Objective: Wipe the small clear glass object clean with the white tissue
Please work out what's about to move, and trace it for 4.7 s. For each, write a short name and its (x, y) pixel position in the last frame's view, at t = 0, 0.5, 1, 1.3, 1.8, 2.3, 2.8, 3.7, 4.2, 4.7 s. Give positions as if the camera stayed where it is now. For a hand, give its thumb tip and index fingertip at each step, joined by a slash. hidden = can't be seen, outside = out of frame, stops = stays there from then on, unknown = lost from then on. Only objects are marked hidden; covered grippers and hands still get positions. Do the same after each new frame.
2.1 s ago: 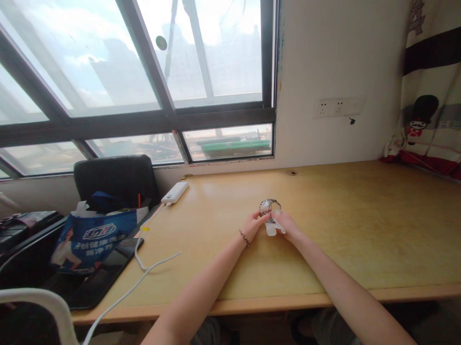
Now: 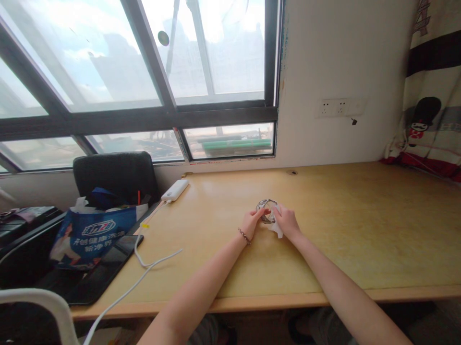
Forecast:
left hand: (264, 208)/(269, 211) (265, 210)/(272, 214) (275, 222)/(274, 214) (268, 214)/(269, 218) (259, 205)/(265, 216) (274, 220)/(273, 210) (268, 212)/(271, 214) (266, 210)/(272, 217) (272, 216)/(274, 210) (267, 212)/(271, 214)
right hand: (274, 208)/(273, 213) (275, 210)/(271, 211) (276, 210)/(273, 213) (277, 207)/(277, 213) (271, 216)/(271, 222) (276, 208)/(273, 217) (278, 206)/(277, 212) (272, 210)/(274, 214) (275, 207)/(271, 211) (275, 209)/(274, 217)

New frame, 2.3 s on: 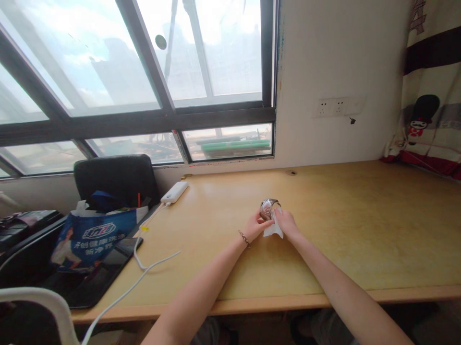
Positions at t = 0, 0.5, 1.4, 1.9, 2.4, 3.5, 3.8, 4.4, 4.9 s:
small clear glass dish: (270, 210) (267, 213) (265, 216) (268, 211) (267, 213) (265, 217) (264, 217) (269, 211) (264, 218)
left hand: (273, 221)/(272, 210) (266, 212)/(269, 214) (265, 211)/(271, 217) (270, 217)/(272, 211) (266, 212)/(270, 214) (267, 216)/(268, 223) (261, 212)/(264, 225) (269, 217)/(268, 209) (266, 216)/(268, 218)

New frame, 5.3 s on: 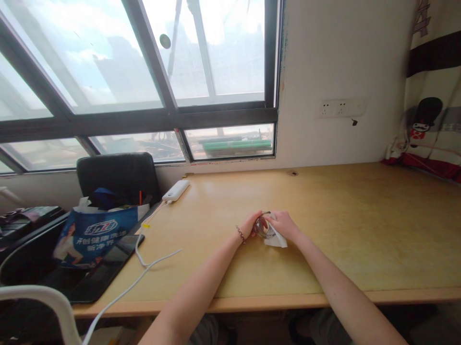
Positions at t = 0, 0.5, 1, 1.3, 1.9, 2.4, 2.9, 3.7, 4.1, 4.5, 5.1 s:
small clear glass dish: (263, 223) (267, 215) (262, 226) (264, 222) (271, 212) (270, 211) (277, 203) (275, 205) (281, 208) (274, 211) (273, 211)
white tissue: (274, 236) (274, 233) (276, 234) (273, 233) (273, 228) (274, 226) (273, 216) (268, 214) (255, 202) (265, 203) (266, 198)
left hand: (261, 212)/(267, 229) (267, 214)/(269, 215) (263, 215)/(268, 226) (264, 215)/(269, 219) (269, 219)/(267, 204) (268, 217)/(265, 213) (264, 209)/(268, 209) (263, 212)/(266, 211) (242, 202)/(246, 203) (264, 213)/(266, 209) (266, 217)/(273, 205)
right hand: (267, 216)/(269, 223) (269, 214)/(270, 221) (266, 217)/(269, 221) (266, 213)/(268, 219) (274, 208)/(272, 213) (275, 208)/(274, 211) (278, 204)/(275, 205) (277, 212)/(276, 208) (282, 206)/(283, 207) (277, 206)/(277, 209) (276, 206)/(275, 210)

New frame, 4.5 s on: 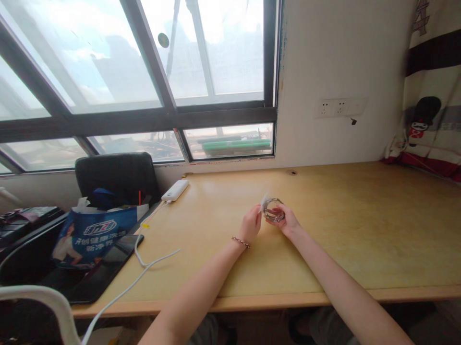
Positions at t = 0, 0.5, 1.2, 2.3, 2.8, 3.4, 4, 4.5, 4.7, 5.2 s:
white tissue: (264, 202) (265, 198) (264, 204) (268, 211) (259, 211) (263, 211) (259, 210) (260, 209) (261, 209) (262, 212)
left hand: (263, 213)/(265, 208) (266, 216)/(272, 205) (274, 224)/(271, 211) (267, 225)/(271, 217) (269, 222)/(266, 222) (270, 223)/(278, 221) (269, 218)/(266, 226) (268, 219)/(272, 217) (269, 221)/(275, 216) (269, 219)/(270, 228)

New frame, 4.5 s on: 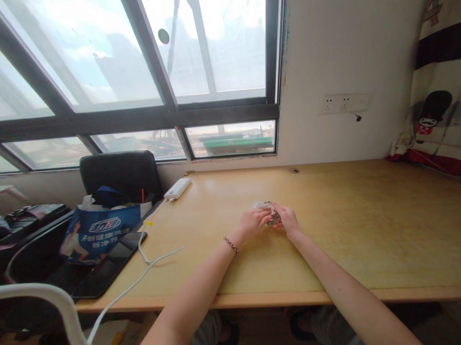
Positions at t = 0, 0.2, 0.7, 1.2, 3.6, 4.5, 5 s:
small clear glass dish: (273, 214) (273, 214) (274, 214) (273, 213) (275, 207) (277, 202) (275, 206)
white tissue: (261, 207) (263, 207) (264, 210) (260, 206) (253, 201) stops
left hand: (270, 217)/(274, 215) (271, 220)/(277, 215) (271, 217)/(272, 226) (268, 215)/(266, 223) (262, 209)/(268, 201) (270, 216)/(268, 202) (267, 214)/(267, 199)
right hand: (274, 204)/(273, 212) (274, 204)/(272, 212) (275, 203)/(272, 211) (275, 203)/(272, 211) (283, 199)/(276, 204) (282, 198)/(280, 199) (280, 199)/(276, 203)

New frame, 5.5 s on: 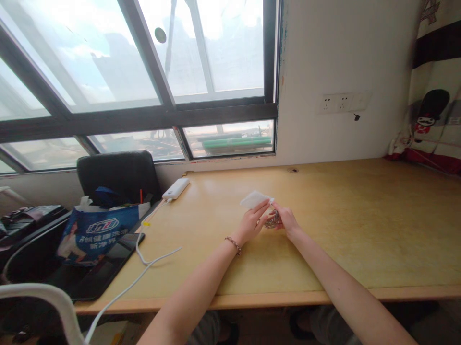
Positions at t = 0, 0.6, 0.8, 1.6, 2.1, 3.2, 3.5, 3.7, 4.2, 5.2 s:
small clear glass dish: (273, 216) (270, 205) (269, 205) (273, 208) (274, 205) (275, 206) (275, 203) (275, 203) (276, 203) (268, 204)
white tissue: (256, 199) (249, 201) (246, 203) (252, 201) (250, 203) (253, 203) (251, 201) (257, 201) (253, 198) (247, 209)
left hand: (267, 217)/(273, 204) (267, 213)/(263, 198) (270, 217)/(262, 199) (267, 219)/(266, 200) (265, 215)/(266, 202) (271, 219)/(267, 200) (265, 216)/(268, 202) (267, 217)/(274, 208) (270, 218)/(270, 203) (269, 216)/(264, 203)
right hand: (273, 203)/(270, 213) (274, 201)/(274, 205) (272, 203)/(275, 204) (277, 199)/(273, 207) (280, 198)/(276, 200) (281, 198)/(276, 202) (282, 198)/(279, 201) (281, 198)/(278, 199) (282, 199)/(276, 200) (278, 200)/(277, 201)

